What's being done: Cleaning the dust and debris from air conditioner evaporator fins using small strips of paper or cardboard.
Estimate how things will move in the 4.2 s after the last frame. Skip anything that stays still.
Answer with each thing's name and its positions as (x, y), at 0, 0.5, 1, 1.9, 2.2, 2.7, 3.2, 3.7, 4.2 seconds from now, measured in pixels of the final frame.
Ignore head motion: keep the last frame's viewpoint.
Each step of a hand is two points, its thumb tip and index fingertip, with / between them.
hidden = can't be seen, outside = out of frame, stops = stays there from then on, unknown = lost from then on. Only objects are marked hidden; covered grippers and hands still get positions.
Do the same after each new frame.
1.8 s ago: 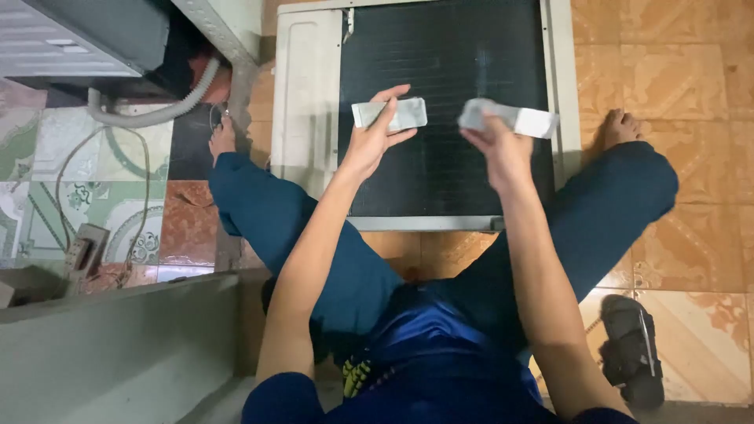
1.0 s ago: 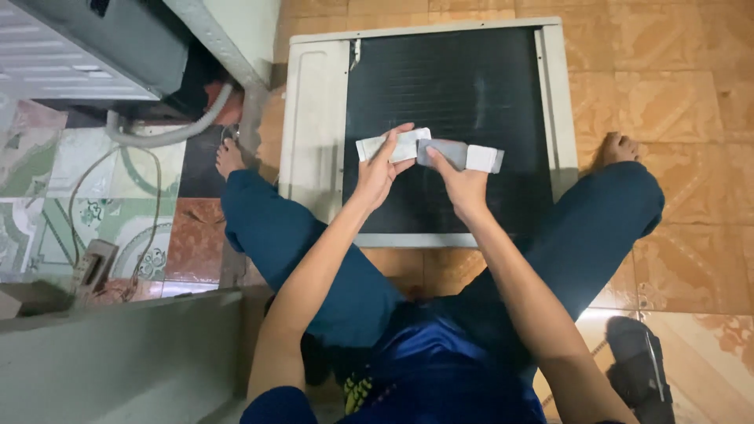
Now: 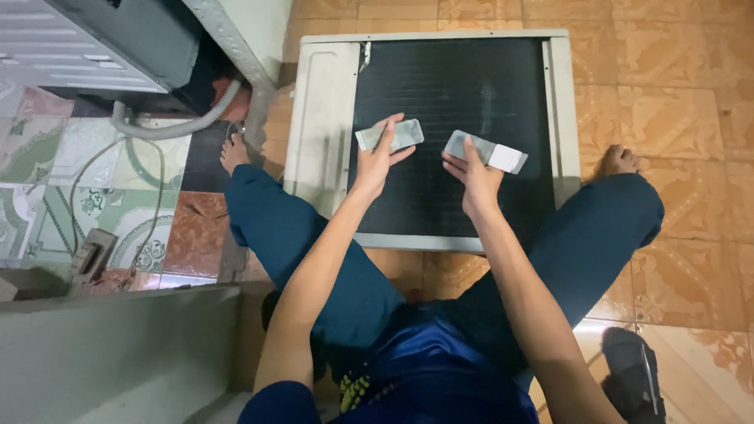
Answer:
plain grey strip: (390, 137) (385, 133) (373, 132) (404, 157) (415, 165) (413, 158) stops
grey strip with white label: (485, 152) (490, 152) (493, 152) (475, 157) (450, 163) (448, 156) stops
left hand: (393, 121)/(402, 115) (403, 135)/(394, 119) (380, 124)/(383, 109) (402, 153)/(406, 118) (413, 136)/(432, 117) (397, 173)/(394, 119) (390, 162)/(399, 117) stops
right hand: (468, 138)/(480, 148) (464, 142)/(481, 149) (472, 139)/(494, 150) (466, 147)/(469, 124) (465, 162)/(458, 120) (460, 163)/(478, 128) stops

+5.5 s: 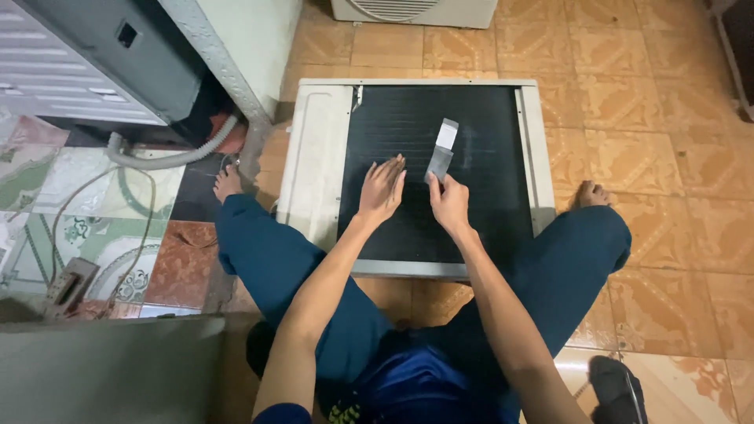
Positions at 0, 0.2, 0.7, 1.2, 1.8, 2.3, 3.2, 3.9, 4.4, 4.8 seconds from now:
plain grey strip: (394, 177) (396, 179) (389, 173) (385, 170) (389, 180) (385, 186) (385, 182) (385, 184) (373, 176) (379, 179)
grey strip with white label: (442, 151) (441, 154) (464, 156) (460, 180) (449, 185) (454, 185) (453, 186) (453, 187) (472, 178) (468, 175)
left hand: (408, 171)/(408, 163) (405, 170)/(408, 160) (399, 165)/(401, 154) (396, 168)/(394, 147) (404, 178)/(409, 172) (400, 184)/(404, 178) (399, 180)/(402, 176) (399, 180)/(402, 177) (388, 168)/(392, 164) (394, 171)/(397, 162)
right hand: (430, 174)/(435, 196) (432, 176)/(438, 198) (432, 171)/(436, 200) (434, 171)/(432, 192) (421, 185)/(438, 173) (429, 178)/(438, 184) (427, 183)/(439, 181) (426, 186)/(438, 183) (448, 168)/(444, 187) (444, 166)/(442, 187)

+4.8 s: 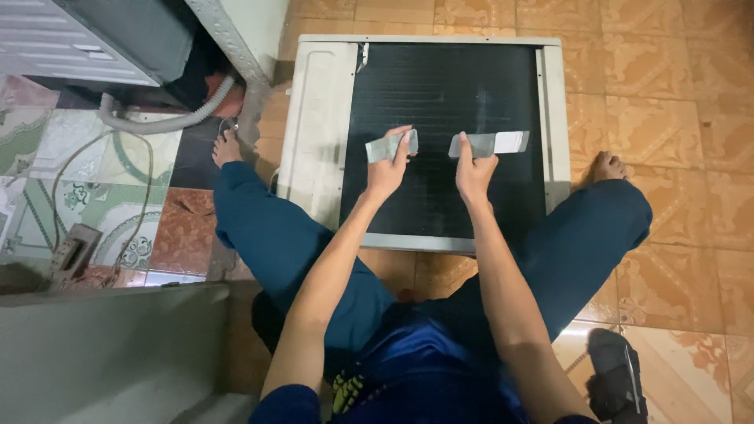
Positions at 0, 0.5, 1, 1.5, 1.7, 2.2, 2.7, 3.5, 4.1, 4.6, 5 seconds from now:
plain grey strip: (391, 146) (385, 148) (387, 151) (386, 149) (385, 151) (395, 118) (429, 69) (436, 75) (439, 75) stops
grey strip with white label: (489, 144) (480, 149) (476, 152) (476, 151) (475, 152) (480, 150) (483, 153) (479, 154) (478, 156) stops
left hand: (408, 137)/(411, 127) (401, 142)/(404, 138) (402, 145)/(405, 143) (402, 145)/(405, 141) (402, 143)/(407, 148) (415, 112)/(413, 117) (440, 81)/(438, 77) (440, 88)/(435, 87) (442, 91)/(440, 90) (441, 91)/(440, 89) (445, 81)/(436, 89)
right hand: (462, 132)/(459, 156) (455, 142)/(454, 165) (451, 143)/(452, 169) (449, 145)/(453, 168) (449, 145)/(455, 169) (454, 145)/(456, 152) (465, 148)/(462, 147) (463, 154)/(460, 149) (461, 157)/(458, 151) (459, 159)/(457, 153) (457, 162)/(455, 155)

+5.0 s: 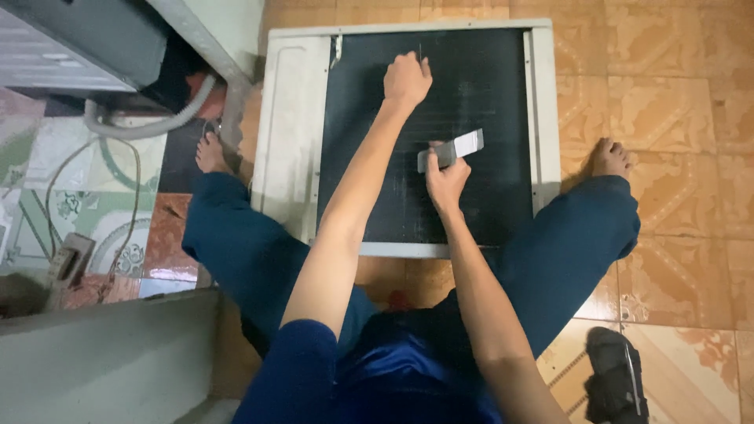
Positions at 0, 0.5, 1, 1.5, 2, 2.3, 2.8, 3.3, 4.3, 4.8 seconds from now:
plain grey strip: (421, 58) (375, 106) (338, 149) (336, 156) (343, 154) (345, 154) (353, 151) (343, 145) (362, 143) (365, 138)
grey strip with white label: (451, 150) (452, 145) (439, 161) (418, 164) (413, 158) (426, 151) (409, 160) (452, 137) (438, 146) (428, 141)
left hand: (424, 61)/(415, 69) (386, 90)/(383, 92) (345, 136)/(357, 125) (346, 141)/(360, 134) (343, 137)/(367, 131) (347, 137)/(368, 128) (356, 139)/(376, 134) (353, 130)/(363, 116) (361, 126)/(378, 121) (386, 133)/(388, 130)
right hand: (432, 153)/(431, 145) (431, 144)/(430, 141) (398, 153)/(411, 139) (383, 172)/(402, 150) (375, 167)/(404, 135) (387, 159)/(420, 128) (373, 167)/(402, 133) (434, 120)/(431, 135) (413, 145)/(424, 121) (410, 140)/(408, 130)

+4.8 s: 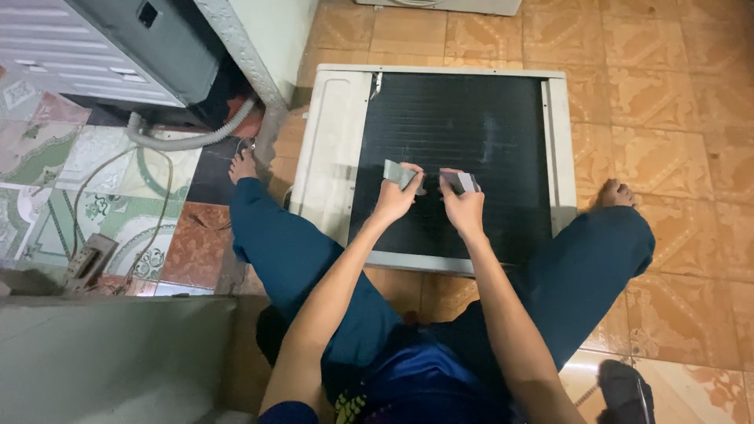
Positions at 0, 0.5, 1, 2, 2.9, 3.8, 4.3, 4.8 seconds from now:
grey strip with white label: (458, 181) (452, 191) (452, 190) (453, 191) (442, 195) (455, 189) (442, 195) (463, 191)
left hand: (421, 173)/(421, 171) (435, 175)/(427, 160) (419, 171)/(427, 157) (430, 173)/(434, 164) (419, 168)/(427, 156) (418, 166)/(428, 156) (413, 166)/(425, 158) (417, 173)/(420, 162)
right hand: (443, 179)/(442, 171) (443, 180)/(441, 165) (441, 178)/(439, 166) (440, 175)/(435, 161) (416, 189)/(424, 186) (426, 186)/(451, 173) (414, 197)/(433, 181) (446, 182)/(455, 176)

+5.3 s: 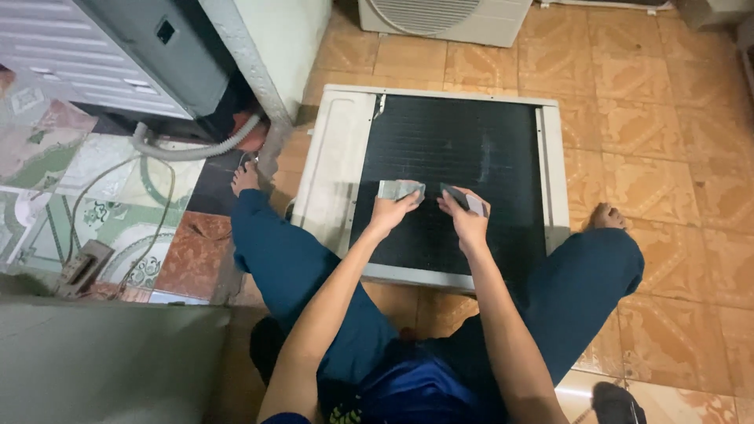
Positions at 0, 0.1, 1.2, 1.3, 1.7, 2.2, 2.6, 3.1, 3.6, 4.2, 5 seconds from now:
plain grey strip: (401, 190) (401, 190) (409, 191) (411, 191) (415, 181) (419, 180) (419, 179) (426, 187) stops
left hand: (420, 193)/(414, 182) (420, 192)/(412, 181) (428, 193)/(417, 200) (428, 194)/(420, 196) (429, 187)/(423, 177) (430, 189)/(427, 178) (431, 178)/(428, 193) (434, 189)/(423, 198) (431, 186)/(424, 198) (432, 186)/(428, 201) (430, 191)/(423, 205)
right hand: (446, 194)/(449, 191) (448, 192)/(449, 193) (446, 197)/(446, 213) (452, 194)/(445, 207) (455, 193)/(447, 212) (454, 194)/(450, 216) (450, 195)/(447, 215) (445, 198)/(452, 218) (445, 195)/(453, 224) stops

